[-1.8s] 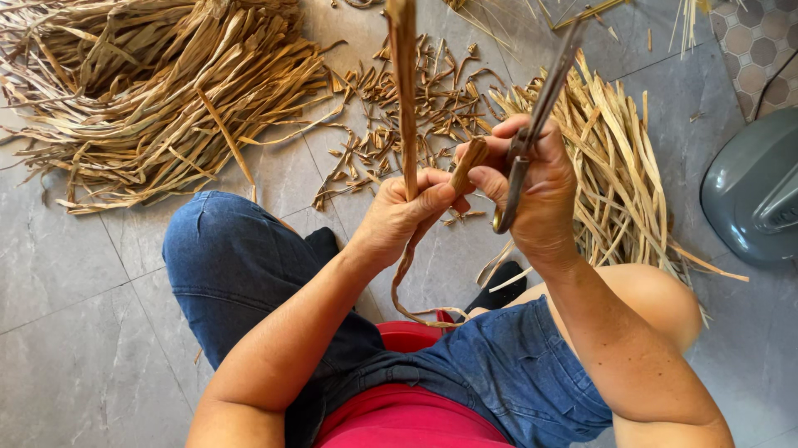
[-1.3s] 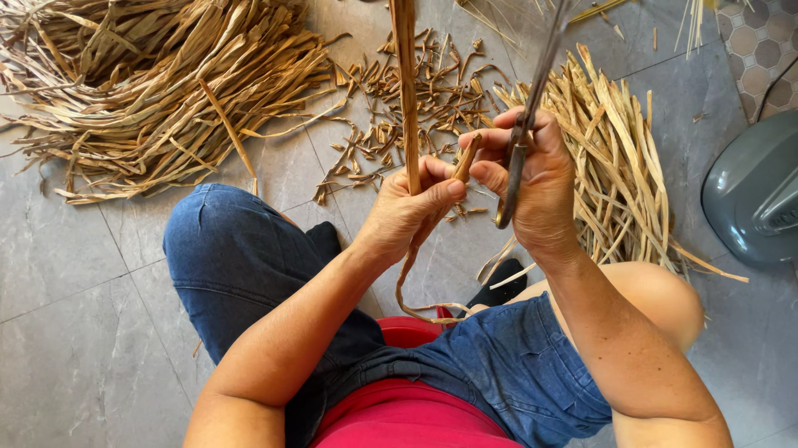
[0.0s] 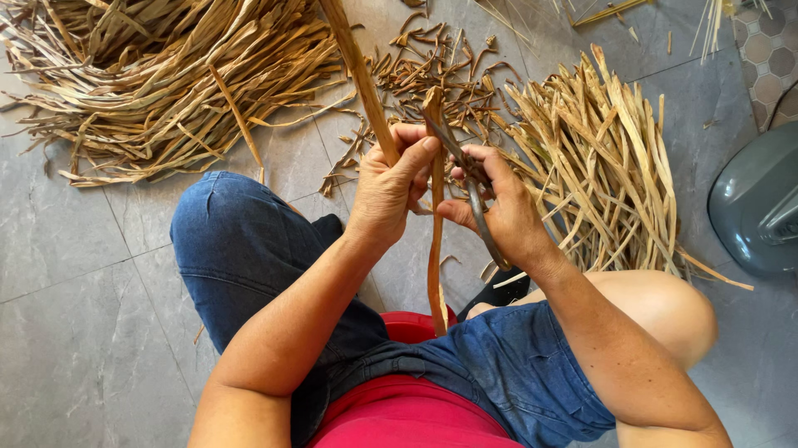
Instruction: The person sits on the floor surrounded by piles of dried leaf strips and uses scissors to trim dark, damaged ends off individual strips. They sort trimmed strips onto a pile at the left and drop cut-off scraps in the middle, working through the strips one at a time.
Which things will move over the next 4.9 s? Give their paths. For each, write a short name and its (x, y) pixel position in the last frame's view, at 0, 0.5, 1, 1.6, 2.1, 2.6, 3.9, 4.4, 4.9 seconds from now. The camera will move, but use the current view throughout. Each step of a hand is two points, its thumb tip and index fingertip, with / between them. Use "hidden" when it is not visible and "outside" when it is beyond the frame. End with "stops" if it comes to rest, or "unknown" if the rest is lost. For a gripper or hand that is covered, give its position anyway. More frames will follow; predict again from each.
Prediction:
metal scissors: (466, 167) (468, 173) (474, 164) (534, 120) (571, 115) (536, 126) (480, 150) (539, 110) (446, 174)
pair of long dried leaf strips: (411, 168) (414, 166) (423, 174) (467, 180) (466, 192) (451, 184) (425, 175) (459, 188) (370, 133)
left hand: (427, 142)/(428, 139) (430, 143)/(429, 145) (438, 154)/(439, 153) (476, 195)/(481, 170) (480, 215)/(476, 201) (466, 176)/(473, 176) (444, 160)/(446, 165) (477, 203)/(473, 207) (371, 101)/(396, 100)
right hand: (439, 209)/(462, 153) (436, 204)/(456, 163) (448, 185)/(457, 169) (483, 143)/(507, 119) (513, 126)/(548, 98) (485, 156)/(504, 123) (454, 168)/(463, 161) (486, 145)/(512, 114) (426, 184)/(439, 153)

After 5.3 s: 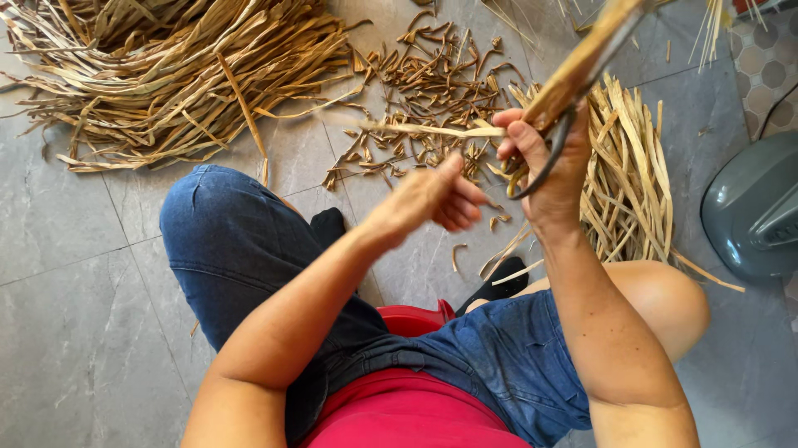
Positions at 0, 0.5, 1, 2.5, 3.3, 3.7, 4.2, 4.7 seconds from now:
metal scissors: (571, 107) (424, 224) (498, 162) (543, 116) outside outside (777, 265) (746, 283)
pair of long dried leaf strips: (530, 124) (392, 174) (358, 210) (358, 226) (757, 146) (679, 263) hidden hidden
single dried leaf strip: (244, 106) (244, 106) (244, 106) (244, 106) (244, 106) (244, 106) (251, 127) (359, 78)
left hand: (449, 151)/(475, 181) (365, 90)/(382, 75) (374, 113)/(392, 102) (407, 115)/(419, 110) (417, 80)/(419, 59) (331, 91)/(328, 84) (288, 169)/(272, 156) (390, 108)/(387, 96)
right hand: (512, 123)/(532, 104) (418, 249)/(413, 217) (476, 194)/(492, 150) (502, 143)/(517, 121) outside (708, 260)/(701, 261) (712, 305)/(710, 309) (732, 223)/(752, 212)

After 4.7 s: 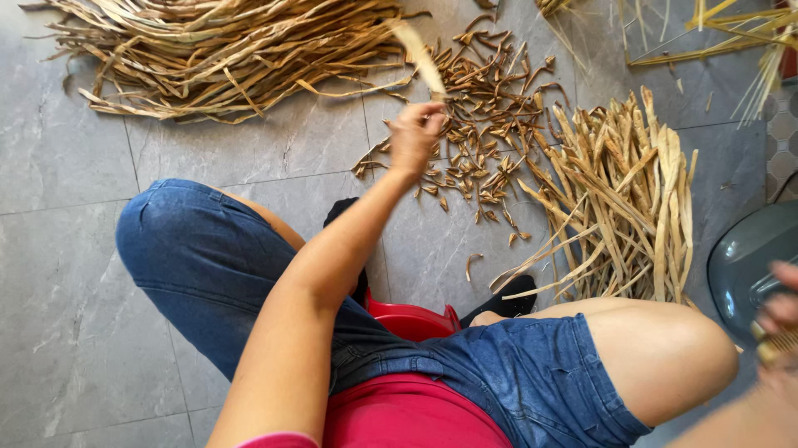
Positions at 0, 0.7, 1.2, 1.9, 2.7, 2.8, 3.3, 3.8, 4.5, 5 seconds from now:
metal scissors: (776, 346) (560, 193) (628, 177) (585, 175) (582, 178) (581, 178) (686, 176) (781, 181) (627, 173) (638, 172)
single dried leaf strip: (426, 72) (563, 168) (601, 173) (582, 202) (586, 207) (581, 207) (625, 190) (590, 150) (528, 126) (545, 137)
left hand: (447, 108)/(445, 96) (520, 106)/(536, 89) (574, 122)/(585, 111) (575, 141)/(574, 138) (575, 143)/(573, 145) (573, 143)/(570, 144) (583, 164)/(578, 180) (484, 32)/(495, 29) (493, 151)/(487, 153) (507, 156)/(503, 152)
right hand: (773, 285)/(794, 278) (523, 206)/(550, 187) (575, 197)/(620, 156) (539, 199)/(589, 150) (544, 201)/(565, 168) (544, 199)/(563, 173) (640, 172)/(664, 151) (711, 178)/(735, 161) (602, 188)/(617, 157) (614, 182)/(611, 171)

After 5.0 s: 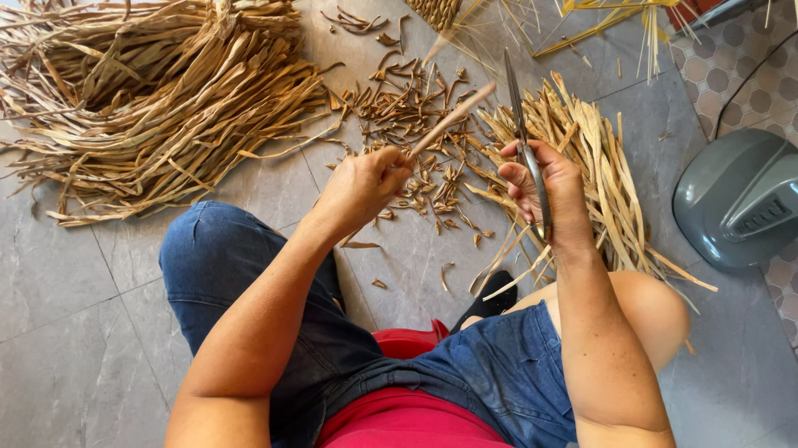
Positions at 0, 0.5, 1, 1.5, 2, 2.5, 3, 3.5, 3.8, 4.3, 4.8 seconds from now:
metal scissors: (525, 152) (506, 164) (630, 213) (641, 139) (581, 146) (559, 148) (532, 140) (499, 143) (475, 137) (472, 163) (469, 174)
single dried leaf strip: (418, 147) (497, 228) (630, 196) hidden hidden hidden hidden hidden hidden hidden hidden
loose bundle of dried leaf strips: (172, 147) (172, 147) (172, 147) (172, 147) (172, 147) (178, 134) (218, 197) (241, 201) stops
small bunch of brown leaf strips: hidden hidden hidden hidden hidden hidden (248, 162) (242, 173) (210, 107) (365, 102) (413, 137)
left hand: (409, 169)/(408, 167) (502, 273)/(525, 253) (483, 266)/(492, 253) (420, 216)/(425, 173) (211, 160)/(162, 122) (196, 136)/(176, 95) (265, 224)/(249, 190) (253, 174)/(243, 171) (210, 116)/(213, 110) (354, 126)/(343, 105) (402, 157)/(419, 146)
right hand: (506, 167)/(505, 157) (478, 188)/(485, 170) (632, 228)/(634, 214) (623, 168)/(641, 144) (582, 174)/(588, 147) (566, 173)/(568, 140) (543, 165)/(541, 131) (517, 161)/(507, 130) (472, 164)/(477, 124) (453, 211)/(460, 149) (443, 214)/(458, 151)

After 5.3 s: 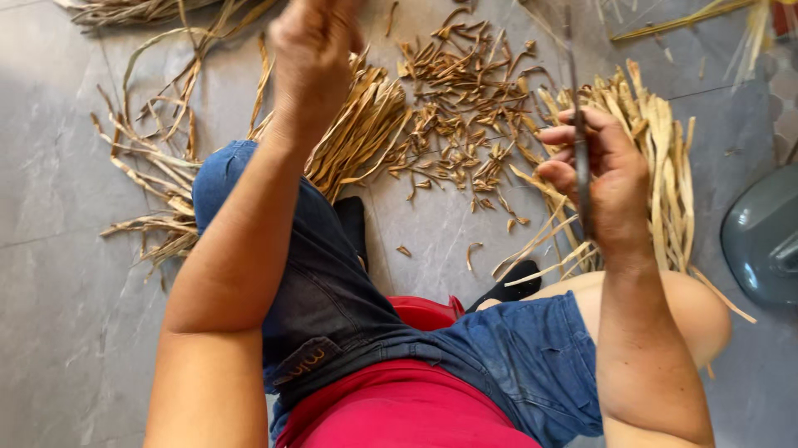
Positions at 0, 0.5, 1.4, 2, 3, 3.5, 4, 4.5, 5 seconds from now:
metal scissors: (581, 137) (558, 134) (546, 137) (533, 143) (539, 139) (575, 127) (555, 125) (547, 128) (551, 135)
small bunch of brown leaf strips: (337, 84) (234, 75) (353, 66) (463, 99) (482, 128) (379, 65) (307, 21) (320, 84) (328, 117)
left hand: outside/(358, 12) (316, 25)/(311, 31) (373, 69)/(371, 70) (475, 101)/(457, 114) (498, 131)/(479, 135) unknown
right hand: (540, 164)/(564, 118) (524, 167)/(541, 123) (513, 166)/(533, 118) (493, 174)/(533, 120) (503, 157)/(523, 145) (542, 137)/(550, 134) (524, 139)/(534, 128) (517, 148)/(530, 132) (521, 155)/(534, 137)

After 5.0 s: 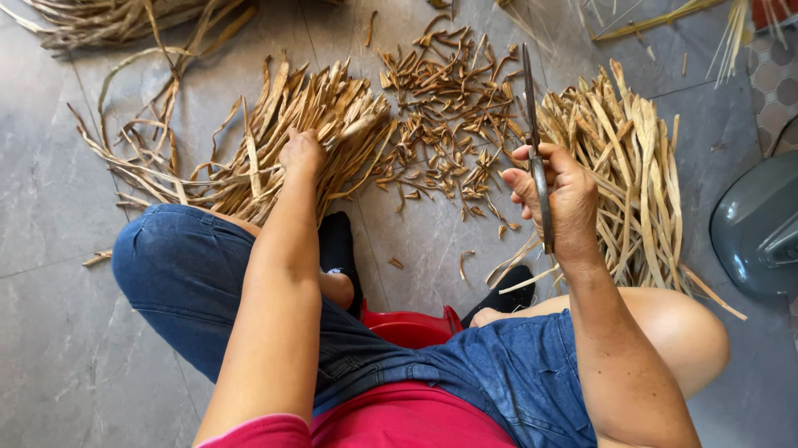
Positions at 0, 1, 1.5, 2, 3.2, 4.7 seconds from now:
metal scissors: (535, 152) (603, 152) (611, 153) (604, 155) (535, 166) (529, 163)
small bunch of brown leaf strips: (312, 134) (487, 177) (492, 194) (497, 185) (465, 167) (461, 163)
left hand: (315, 135)/(314, 131) (502, 187)/(506, 176) (505, 178)/(512, 183) (520, 201)/(521, 183) (479, 144)/(480, 142) (482, 147)/(478, 146)
right hand: (507, 173)/(519, 154) (537, 178)/(567, 139) (541, 186)/(566, 137) (532, 181)/(571, 137) (492, 200)/(531, 145) (489, 187)/(511, 165)

